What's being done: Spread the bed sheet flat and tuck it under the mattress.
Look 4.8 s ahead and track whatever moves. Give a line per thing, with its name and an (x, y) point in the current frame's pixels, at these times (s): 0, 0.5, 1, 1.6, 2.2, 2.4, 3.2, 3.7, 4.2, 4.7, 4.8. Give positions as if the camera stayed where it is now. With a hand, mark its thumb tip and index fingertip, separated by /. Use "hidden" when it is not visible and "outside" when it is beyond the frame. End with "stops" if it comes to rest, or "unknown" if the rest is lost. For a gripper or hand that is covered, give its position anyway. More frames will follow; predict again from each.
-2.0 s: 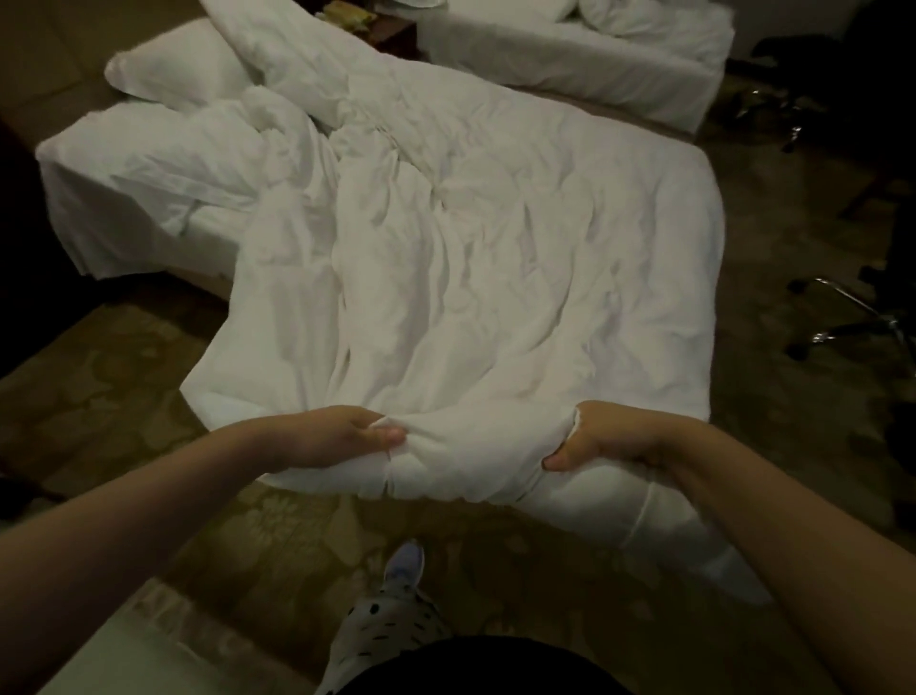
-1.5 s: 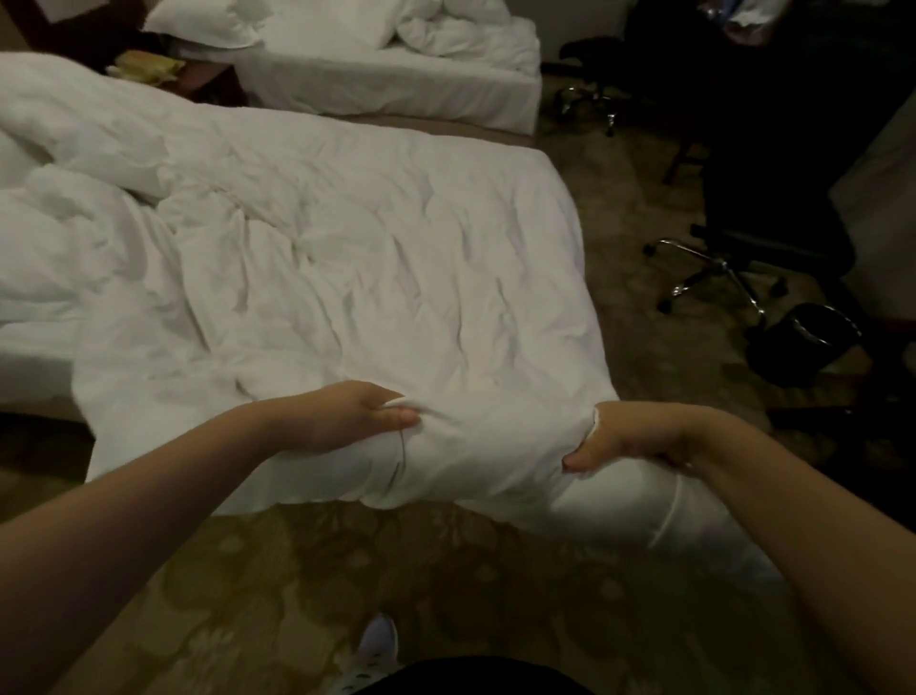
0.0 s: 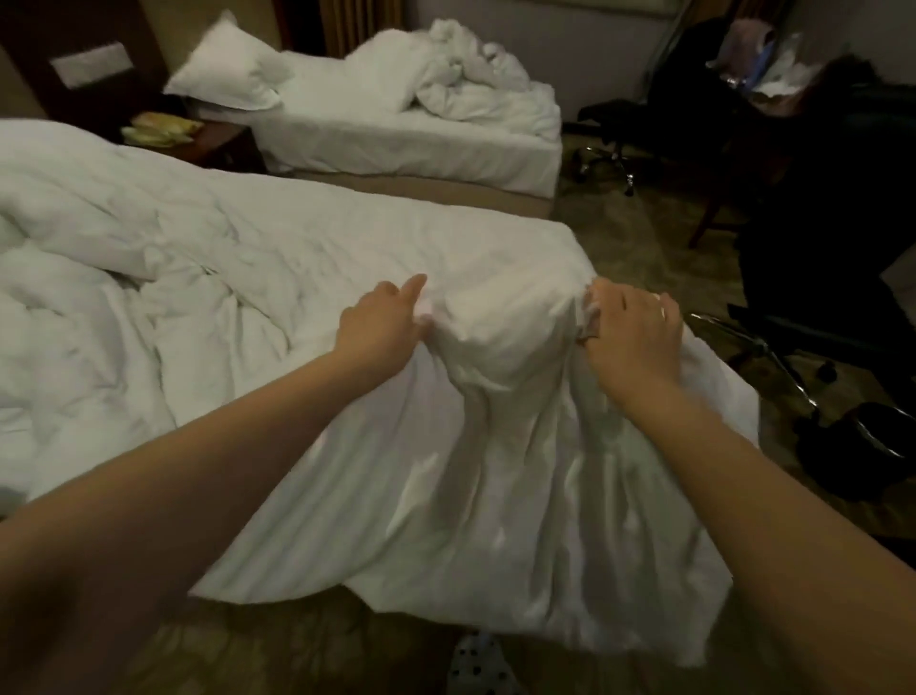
white duvet: (329, 308) (381, 328) (381, 328) (381, 328) (381, 328) (71, 318) outside outside outside outside outside
left hand: (429, 320)/(419, 275) (255, 329)/(227, 283) outside outside outside/(25, 375) outside/(2, 373) outside outside outside outside outside
right hand: (589, 316)/(598, 279) (352, 301)/(332, 264) (4, 311)/outside outside/(45, 316) outside/(36, 378) outside/(31, 382) outside outside outside outside outside

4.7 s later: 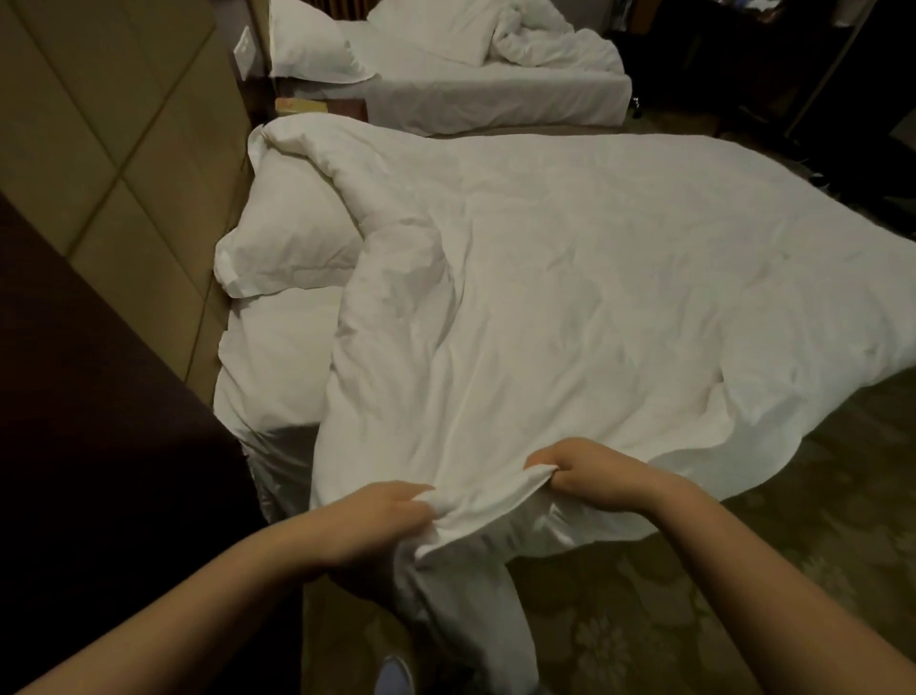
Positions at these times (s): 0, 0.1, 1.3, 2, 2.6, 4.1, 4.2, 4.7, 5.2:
white duvet: (572, 301) (581, 297) (607, 273) (591, 243) (605, 240) (640, 216) (632, 206) (601, 209) (540, 266)
left hand: (465, 512)/(449, 529) (464, 496)/(465, 502) (501, 313)/(506, 319) (495, 416)/(448, 338) (501, 287)/(510, 276) (547, 250)/(536, 201) (515, 283)/(498, 188) (408, 207)/(400, 205) (319, 426)/(280, 432)
right hand: (548, 474)/(536, 492) (549, 460)/(532, 475) (487, 417)/(522, 402) (541, 231)/(529, 263) (438, 348)/(480, 246) (542, 271)/(544, 272) (541, 262)/(538, 268) (543, 241)/(517, 274) (414, 362)/(419, 370)

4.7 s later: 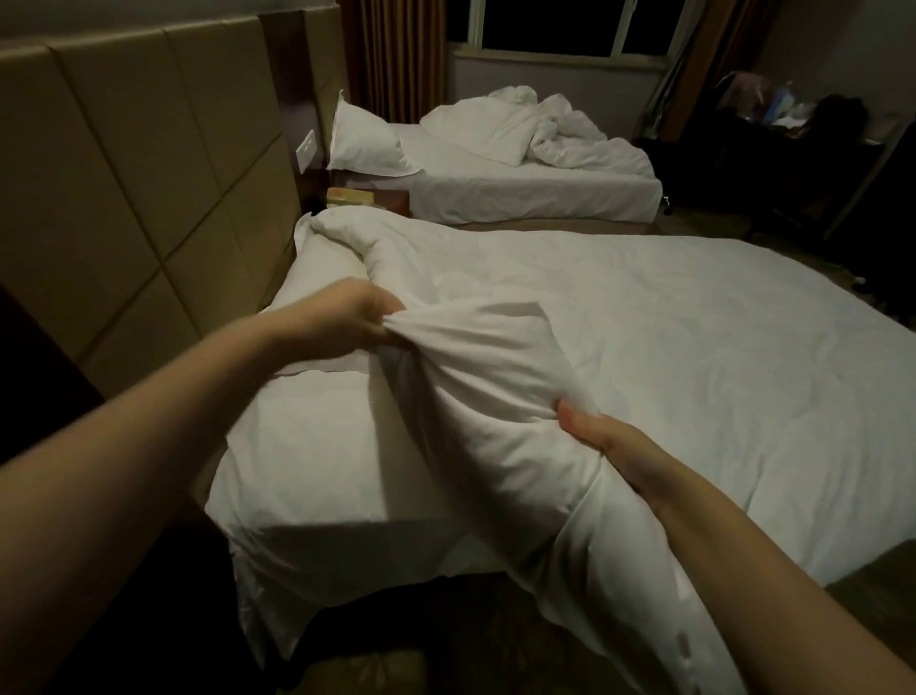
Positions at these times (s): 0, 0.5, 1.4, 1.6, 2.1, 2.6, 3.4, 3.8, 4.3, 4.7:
white duvet: (623, 373) (553, 424) (562, 437) (560, 441) (562, 448) (530, 441) (487, 427) (499, 332) (498, 241) (577, 366)
left hand: (415, 347)/(404, 350) (282, 597)/(240, 593) (421, 618)/(491, 498) (448, 631)/(456, 547) (367, 641)/(407, 578) outside/(492, 553) (376, 579)/(391, 540) (374, 302)/(377, 291) (369, 157)/(369, 158) (404, 218)/(410, 188)
right hand: (556, 405)/(528, 424) (396, 538)/(410, 523) (441, 579)/(410, 572) (450, 571)/(447, 553) (445, 640)/(487, 551) (414, 617)/(426, 566) (391, 582)/(397, 553) (452, 380)/(490, 317) (496, 179)/(502, 193) (476, 246)/(480, 216)

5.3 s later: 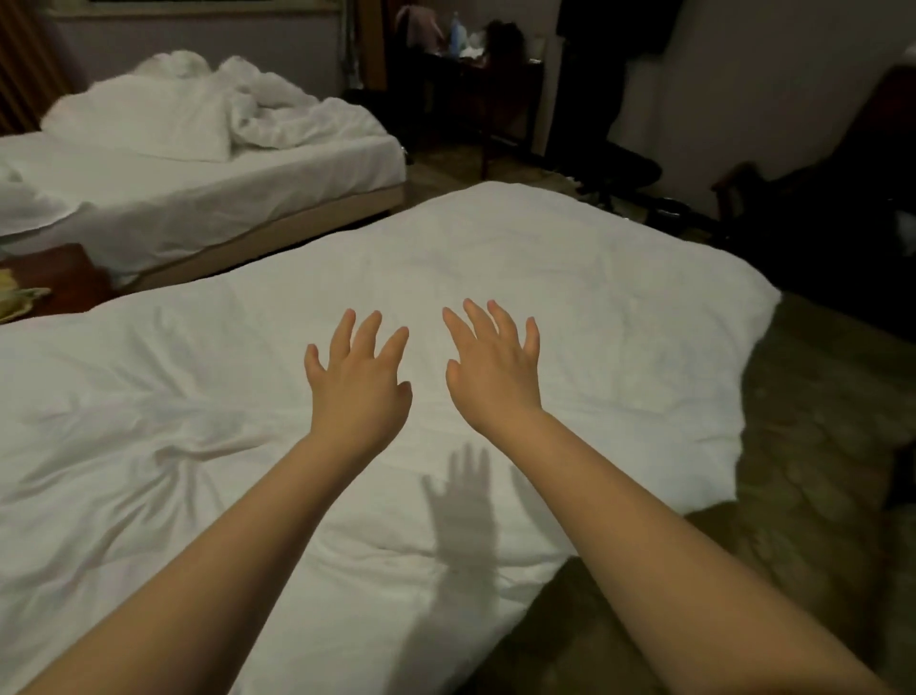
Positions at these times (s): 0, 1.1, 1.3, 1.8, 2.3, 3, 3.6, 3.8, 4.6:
white duvet: (415, 394) (415, 394) (415, 394) (604, 356) (657, 365) (444, 352) (444, 352) (444, 352) (599, 253)
left hand: (408, 371)/(401, 314) (693, 462)/(654, 420) (686, 454)/(655, 413) (752, 492)/(714, 437) (828, 515)/(774, 460) (766, 310)/(740, 286) (745, 247)/(719, 234) (705, 240)/(681, 230) (661, 246)/(639, 242)
right hand: (456, 350)/(449, 296) (733, 461)/(745, 465) (712, 445)/(707, 486) (750, 478)/(742, 481) (825, 499)/(816, 501) (765, 289)/(755, 278) (761, 223)/(748, 217) (719, 215)/(706, 209) (632, 244)/(625, 250)

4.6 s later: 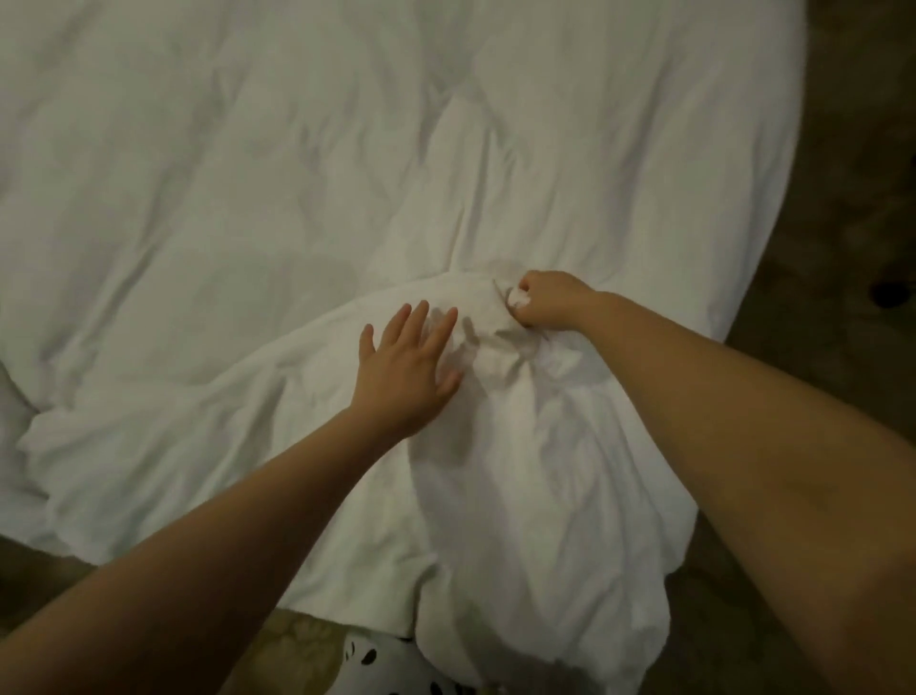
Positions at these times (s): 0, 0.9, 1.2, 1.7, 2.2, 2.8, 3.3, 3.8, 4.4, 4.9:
white duvet: (329, 215) (606, 414) (518, 373) outside outside outside outside outside outside outside
left hand: (461, 360)/(448, 300) (534, 537)/(431, 555) (449, 507)/(464, 516) unknown
right hand: (511, 300)/(522, 298) outside (780, 528)/(884, 568) outside outside outside outside outside outside outside

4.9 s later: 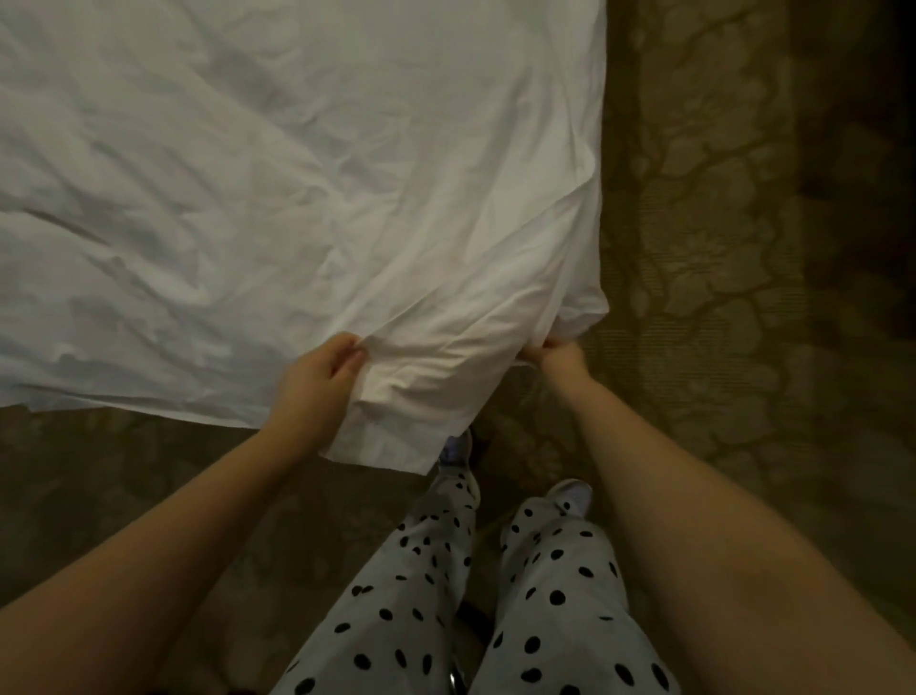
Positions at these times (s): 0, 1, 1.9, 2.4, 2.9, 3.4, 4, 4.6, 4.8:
white duvet: (301, 165) outside outside outside outside outside outside outside outside
left hand: (360, 347)/(369, 356) outside outside unknown
right hand: (512, 342)/(521, 332) (99, 90)/outside (339, 293)/(340, 267) (300, 349)/(320, 326) (422, 685)/outside (321, 694)/(358, 617) outside outside outside

